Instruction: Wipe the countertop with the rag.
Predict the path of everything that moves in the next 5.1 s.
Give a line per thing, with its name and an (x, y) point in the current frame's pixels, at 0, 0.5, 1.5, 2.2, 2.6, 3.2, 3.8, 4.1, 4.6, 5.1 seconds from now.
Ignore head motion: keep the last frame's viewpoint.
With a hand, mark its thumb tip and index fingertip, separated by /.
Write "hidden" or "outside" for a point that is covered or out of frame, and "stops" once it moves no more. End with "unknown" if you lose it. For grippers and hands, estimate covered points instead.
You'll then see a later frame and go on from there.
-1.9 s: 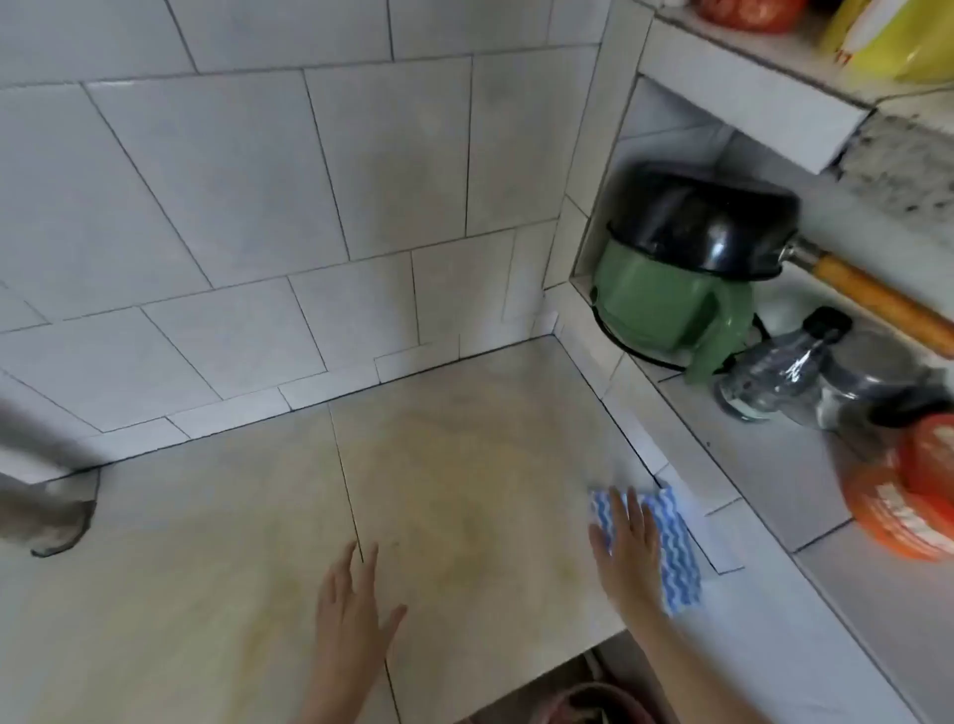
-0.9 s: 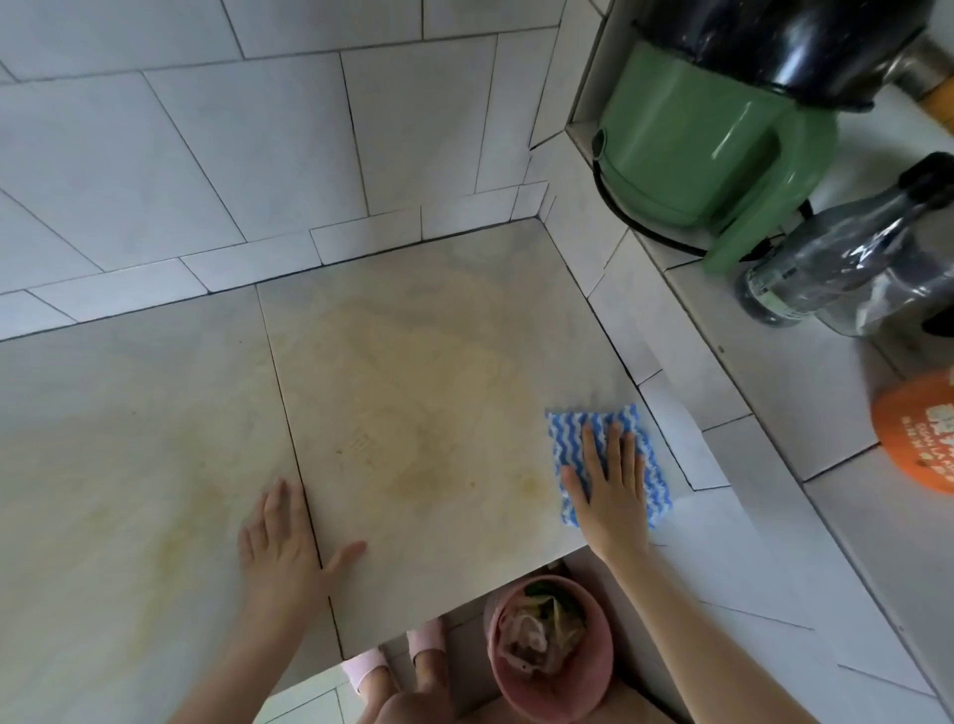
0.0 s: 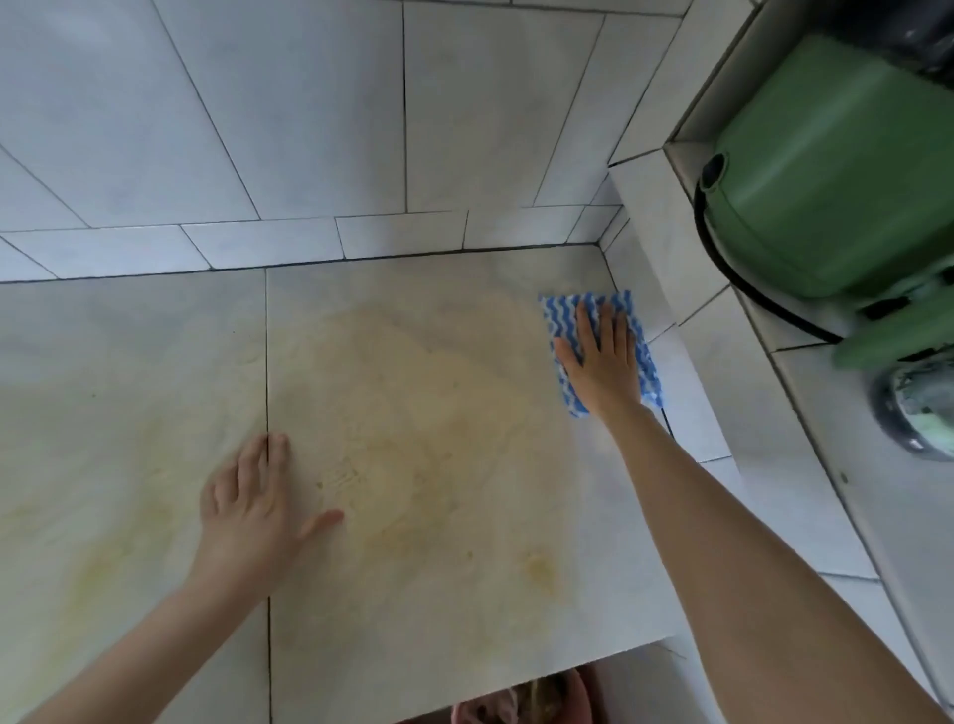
blue and white wavy-striped rag: (598, 351) (583, 287) (525, 388) (548, 588) (478, 593) (467, 492) (451, 319) (433, 302) (361, 379) (366, 518)
left hand: (338, 500)/(276, 429) (342, 470)/(278, 416) (340, 467)/(280, 406) (342, 466)/(280, 404) (321, 473)/(273, 406) (300, 496)/(274, 420) (297, 496)/(273, 416) (297, 496)/(270, 416) (284, 498)/(262, 421) (203, 564)/(182, 487)
right hand: (560, 340)/(587, 302) (546, 268)/(576, 239) (479, 386)/(495, 343) (499, 595)/(520, 538) (425, 611)/(456, 548) (415, 485)/(446, 439) (403, 310)/(437, 274) (382, 297)/(412, 259) (314, 400)/(319, 348) (318, 540)/(329, 477)

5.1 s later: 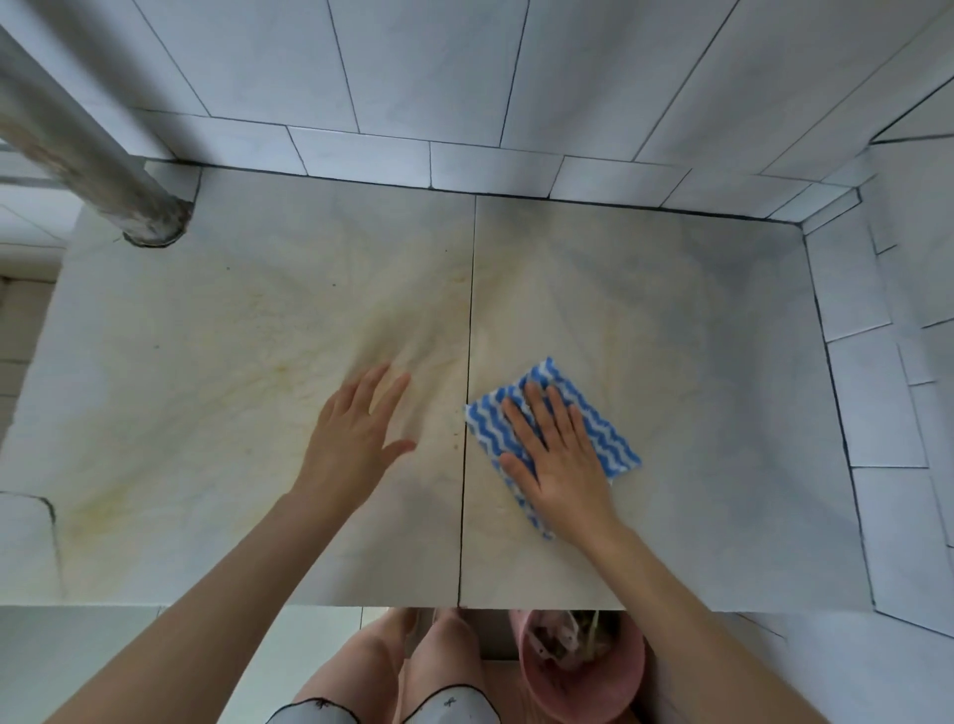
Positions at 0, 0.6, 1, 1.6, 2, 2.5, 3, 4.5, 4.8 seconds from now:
blue and white wavy-striped rag: (547, 442) (541, 384) (524, 495) (492, 457) (591, 529) (444, 520) (620, 437) (532, 389) (549, 274)
left hand: (409, 446)/(397, 379) (383, 449)/(373, 382) (382, 449)/(373, 380) (379, 453)/(374, 384) (383, 446)/(374, 379) (382, 440)/(375, 376) (381, 442)/(375, 379) (364, 445)/(355, 379) (346, 437)/(333, 370)
right hand: (505, 450)/(514, 399) (500, 381)/(517, 336) (485, 498)/(498, 445) (451, 452)/(477, 403) (551, 516)/(589, 476) (401, 524)/(429, 474) (592, 413)/(634, 397) (491, 380)/(518, 338) (515, 260)/(549, 231)

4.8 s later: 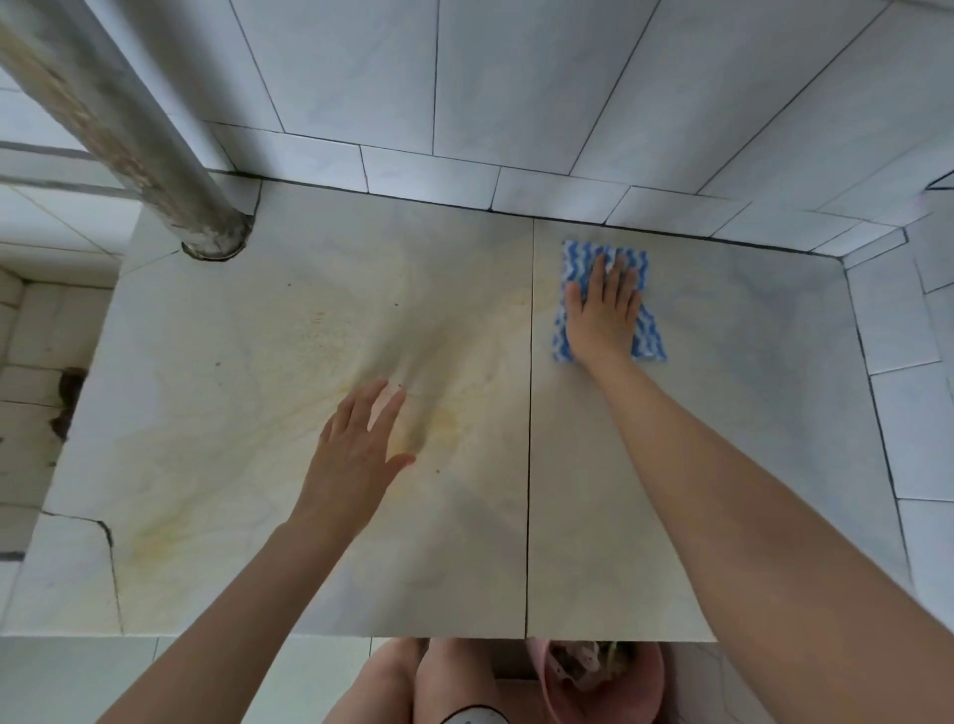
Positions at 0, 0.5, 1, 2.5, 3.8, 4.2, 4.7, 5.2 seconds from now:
blue and white wavy-striped rag: (605, 300) (479, 376) (583, 302) (495, 475) (407, 443) (428, 474) (379, 362) (436, 385)
left hand: (408, 460)/(397, 392) (399, 461)/(390, 392) (401, 452)/(389, 388) (317, 484)/(303, 414) (251, 511)/(238, 449) (249, 512)/(238, 450) (250, 508)/(236, 450) (246, 505)/(238, 449)
right hand: (573, 285)/(606, 257) (446, 384)/(437, 349) (561, 297)/(576, 255) (468, 467)/(483, 424) (369, 425)/(395, 392) (394, 470)/(407, 426) (332, 359)/(356, 323) (397, 381)/(419, 347)

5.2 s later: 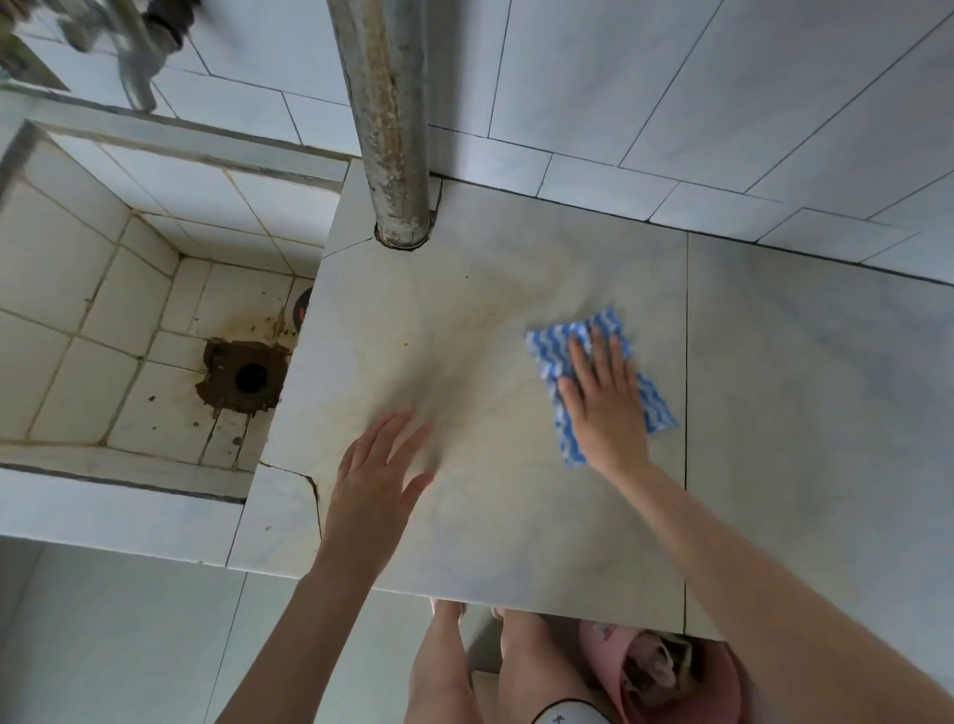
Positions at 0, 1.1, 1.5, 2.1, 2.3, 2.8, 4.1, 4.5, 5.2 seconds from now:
blue and white wavy-striped rag: (596, 384) (498, 375) (586, 369) (520, 258) (487, 274) (445, 421) (398, 382) (381, 290) (470, 451)
left hand: (427, 477)/(425, 424) (425, 475)/(419, 424) (427, 473)/(423, 424) (423, 470)/(421, 424) (416, 465)/(417, 421) (353, 470)/(334, 421) (323, 468)/(319, 432) (311, 473)/(309, 436) (298, 498)/(299, 461)
right hand: (565, 376)/(574, 346) (468, 383)/(460, 352) (555, 369)/(553, 339) (492, 251)/(494, 214) (456, 275)/(447, 237) (427, 435)/(404, 402) (367, 389)/(356, 350) (346, 297)/(339, 252) (450, 454)/(440, 407)

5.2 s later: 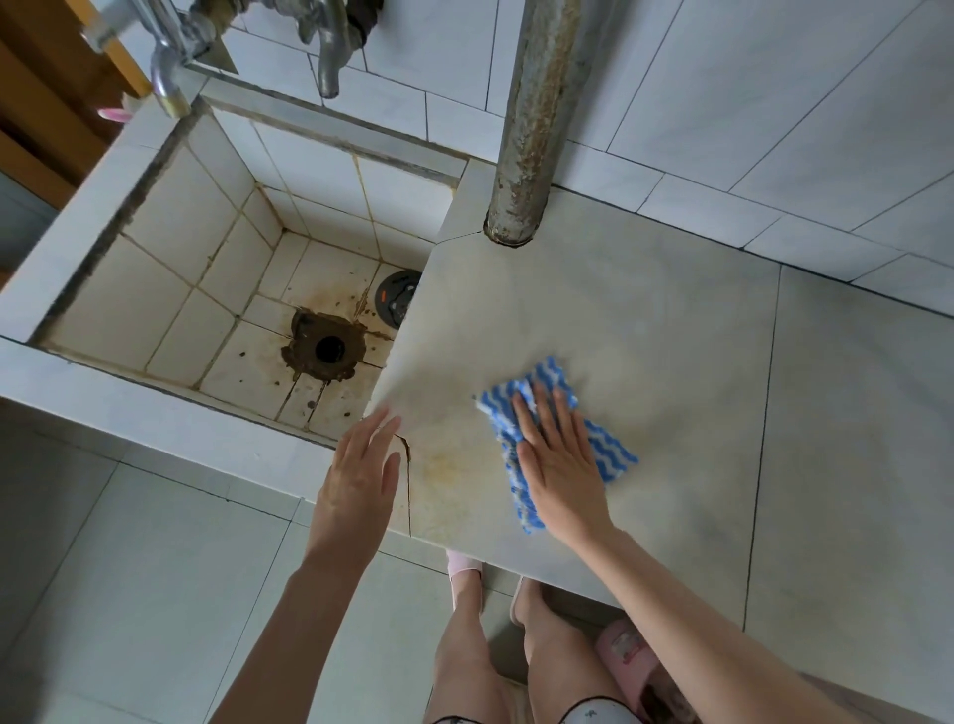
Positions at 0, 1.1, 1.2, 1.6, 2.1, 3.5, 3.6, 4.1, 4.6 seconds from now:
blue and white wavy-striped rag: (552, 439) (461, 382) (453, 382) (396, 453) (455, 506) (382, 499) (379, 502) (406, 436) (408, 445)
left hand: (394, 455)/(398, 422) (326, 476)/(332, 441) (319, 472)/(325, 437) (297, 470)/(305, 434) (297, 473)/(304, 439) (290, 461)/(303, 431) (291, 450)/(304, 421) (383, 398)/(394, 396) (382, 399)/(394, 398)
right hand: (532, 438)/(527, 394) (436, 380)/(441, 345) (423, 378)/(427, 347) (361, 473)/(353, 426) (424, 520)/(440, 469) (350, 530)/(332, 494) (362, 505)/(336, 482) (409, 423)/(392, 388) (438, 416)/(427, 411)

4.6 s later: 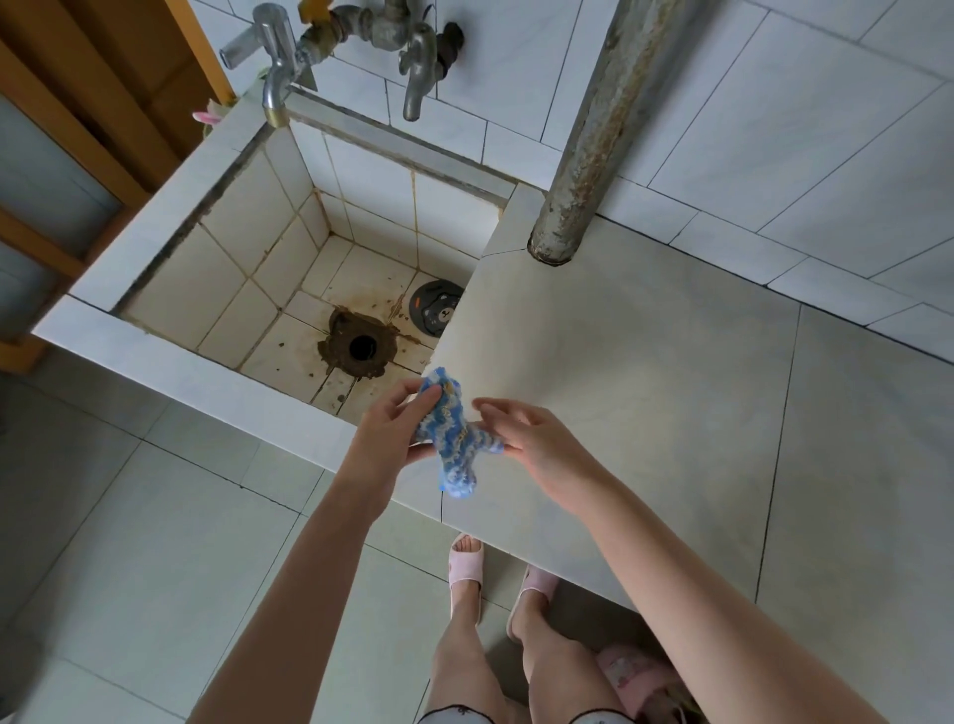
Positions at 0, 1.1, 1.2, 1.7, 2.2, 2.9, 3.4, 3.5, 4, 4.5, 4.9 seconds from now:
blue and white wavy-striped rag: (453, 433) (479, 416) (479, 415) (480, 406) (477, 384) (483, 430) (480, 434) (482, 435) (468, 446) (465, 363) (521, 275)
left hand: (436, 388)/(447, 388) (457, 468)/(451, 452) (457, 462)/(450, 449) (443, 418)/(439, 412) (454, 414)/(464, 393) (467, 467)/(472, 426) (461, 458)/(464, 425) (461, 462)/(466, 430) (389, 444)/(391, 413) (374, 439)/(374, 425) (375, 438)/(379, 424)
right hand: (481, 410)/(469, 405) (512, 472)/(515, 465) (520, 471)/(520, 458) (533, 425)/(535, 419) (503, 403)/(492, 384) (504, 466)/(497, 449) (500, 437)/(498, 388) (494, 448)/(483, 399) (447, 487)/(429, 447) (439, 385)/(434, 356) (492, 289)/(493, 252)

